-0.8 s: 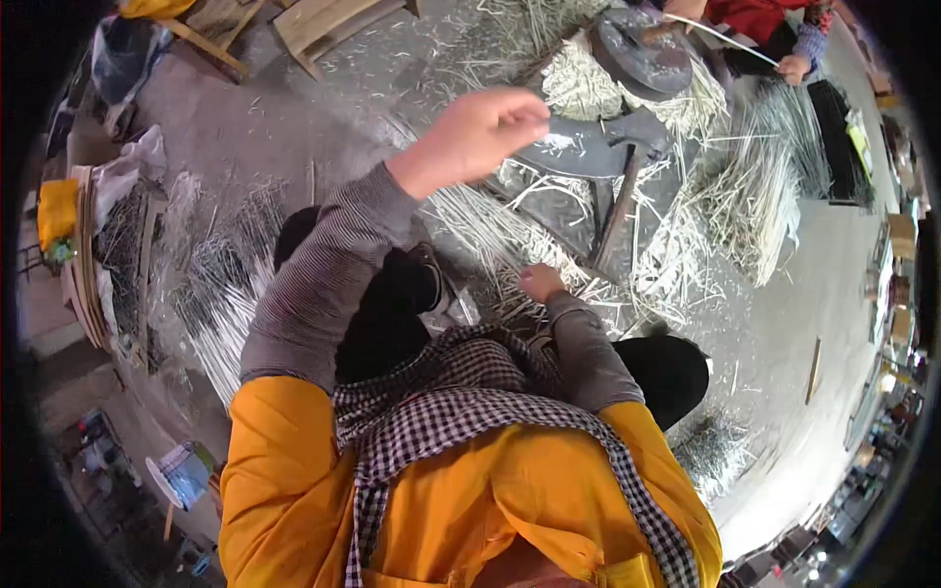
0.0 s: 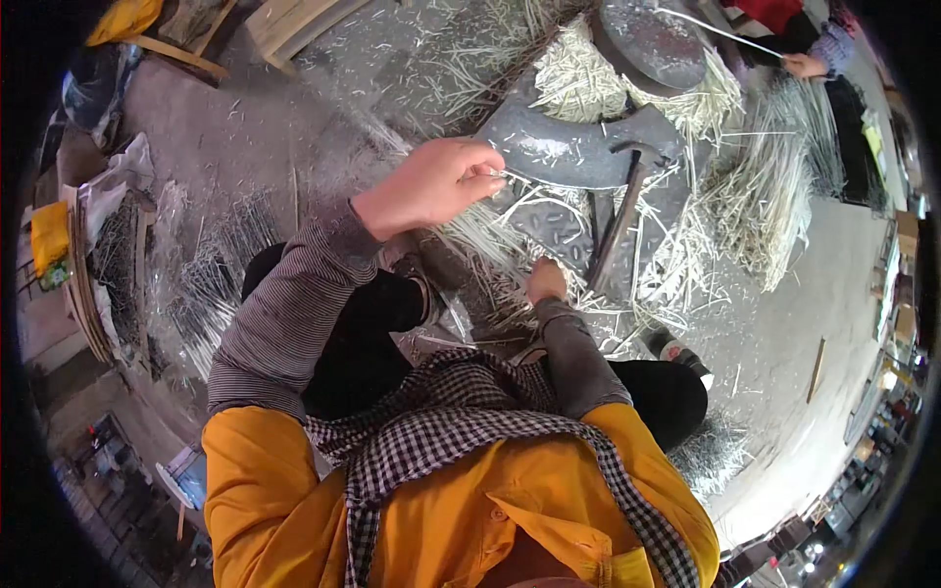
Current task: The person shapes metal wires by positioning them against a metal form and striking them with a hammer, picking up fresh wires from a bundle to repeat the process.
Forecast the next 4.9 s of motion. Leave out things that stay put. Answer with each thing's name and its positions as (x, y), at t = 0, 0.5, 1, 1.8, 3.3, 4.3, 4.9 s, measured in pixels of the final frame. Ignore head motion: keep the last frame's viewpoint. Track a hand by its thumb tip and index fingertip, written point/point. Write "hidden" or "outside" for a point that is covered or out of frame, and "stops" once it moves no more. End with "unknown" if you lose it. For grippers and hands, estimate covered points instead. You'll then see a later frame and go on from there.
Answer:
claw hammer: (628, 203) (628, 203) (628, 203) (640, 202) (664, 204) (638, 222) (671, 209)
white coated wire: hidden hidden (544, 250) (588, 190) (545, 191) stops
left hand: (501, 185)/(501, 168) (497, 215)/(497, 192) (518, 255)/(520, 228) (513, 252)/(513, 253) (489, 252)/(489, 249) (490, 251)/(490, 250) (498, 248)/(492, 247)
right hand: (537, 273)/(539, 266) (544, 287)/(546, 281) (639, 309)/(642, 299) (612, 260)/(636, 250) (645, 249)/(627, 259) (627, 258)/(628, 270) (644, 260)/(630, 269)

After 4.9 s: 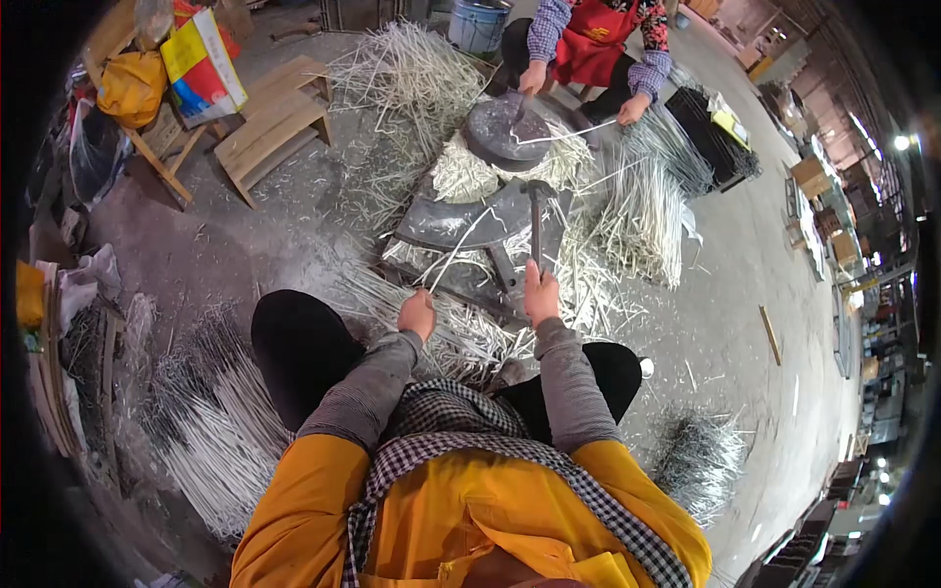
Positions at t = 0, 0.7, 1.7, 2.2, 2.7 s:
claw hammer: (537, 226) (527, 260) (510, 270) stops
white coated wire: (457, 247) (459, 246) (479, 251) (482, 238) (474, 239)
left hand: (429, 297)/(425, 299) (435, 297)/(431, 302) (451, 298)/(449, 297) (454, 289)/(454, 291) (445, 291)/(448, 294)
right hand: (529, 264)/(527, 281) (524, 286)/(519, 309) (492, 301)/(495, 309) (482, 299)/(492, 303) (481, 299)/(491, 305)

